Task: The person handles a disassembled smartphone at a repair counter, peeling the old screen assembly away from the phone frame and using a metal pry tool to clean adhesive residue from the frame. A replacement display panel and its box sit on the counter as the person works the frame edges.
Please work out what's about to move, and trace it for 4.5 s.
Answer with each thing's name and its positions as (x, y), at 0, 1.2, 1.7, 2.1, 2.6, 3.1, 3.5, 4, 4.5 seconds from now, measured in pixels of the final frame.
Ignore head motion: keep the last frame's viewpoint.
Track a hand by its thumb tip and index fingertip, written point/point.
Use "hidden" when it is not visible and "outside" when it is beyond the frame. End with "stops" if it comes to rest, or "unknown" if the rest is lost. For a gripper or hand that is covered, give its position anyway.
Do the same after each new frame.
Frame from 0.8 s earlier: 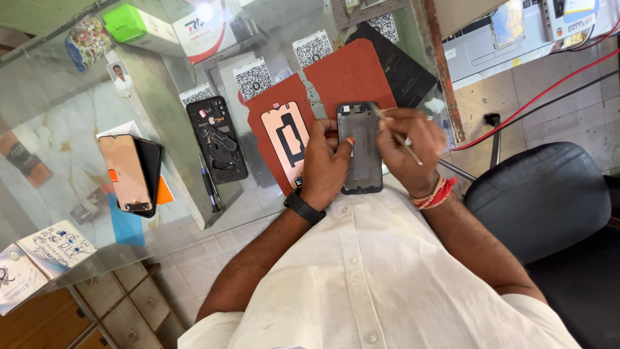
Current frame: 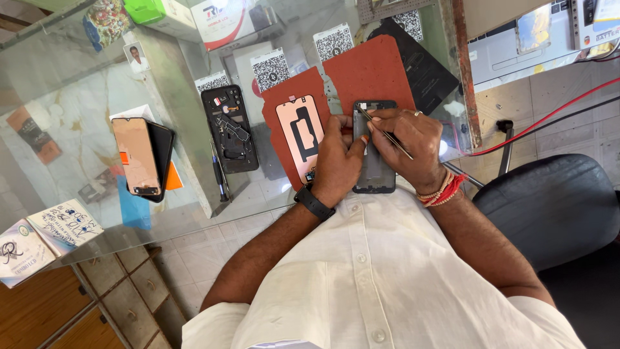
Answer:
dark grey phone frame: (374, 146) (375, 146) (374, 146) (375, 146) (377, 147) (373, 136) (371, 135) stops
thin metal pry tool: (387, 134) (390, 135) (387, 141) (398, 139) (408, 146) (410, 143) (380, 123) (385, 121) (387, 128)
right hand: (371, 124)/(378, 125) (371, 123)/(378, 125) (371, 123)/(380, 126) (386, 121)/(394, 127) (398, 125)/(405, 129) (392, 124)/(402, 128) (363, 117)/(369, 115) (369, 109)/(375, 111) (367, 110)/(371, 117)

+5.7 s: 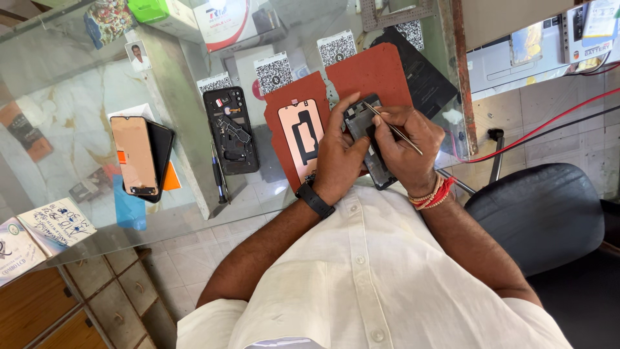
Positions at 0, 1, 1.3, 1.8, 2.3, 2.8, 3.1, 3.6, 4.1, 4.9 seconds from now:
dark grey phone frame: (372, 142) (375, 141) (374, 141) (375, 140) (376, 141) (375, 141) (375, 142) (374, 144) (372, 144) (431, 162)
thin metal pry tool: (394, 129) (403, 127) (405, 125) (405, 123) (403, 125) (400, 127) (403, 130) (398, 132) (401, 143) (520, 214)
left hand: (365, 140)/(355, 95) (371, 137)/(362, 98) (371, 138)/(361, 99) (370, 137)/(361, 99) (370, 136)/(361, 97) (370, 137)/(361, 98) (371, 137)/(362, 98) (370, 137)/(360, 99) (367, 140)/(357, 102) (424, 166)/(419, 116)
right hand: (378, 116)/(384, 116) (387, 111)/(393, 115) (390, 110)/(396, 111) (390, 108)/(396, 109) (388, 111)/(393, 113) (385, 112)/(391, 115) (383, 112)/(389, 115) (384, 113)/(392, 116) (388, 125)/(397, 132) (498, 199)/(520, 195)

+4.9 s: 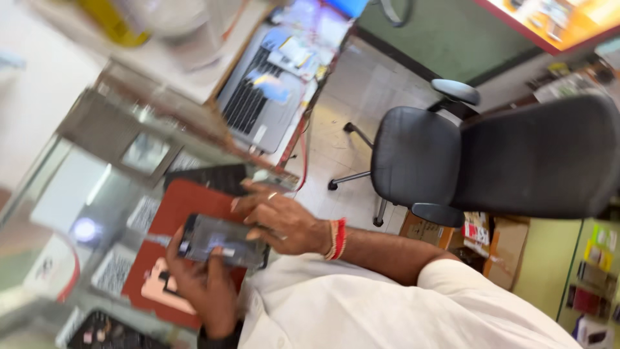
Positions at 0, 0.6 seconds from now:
dark grey phone frame: (223, 241) (243, 256)
thin metal pry tool: (268, 231) (263, 217)
left hand: (220, 248)/(183, 229) (237, 270)/(201, 250)

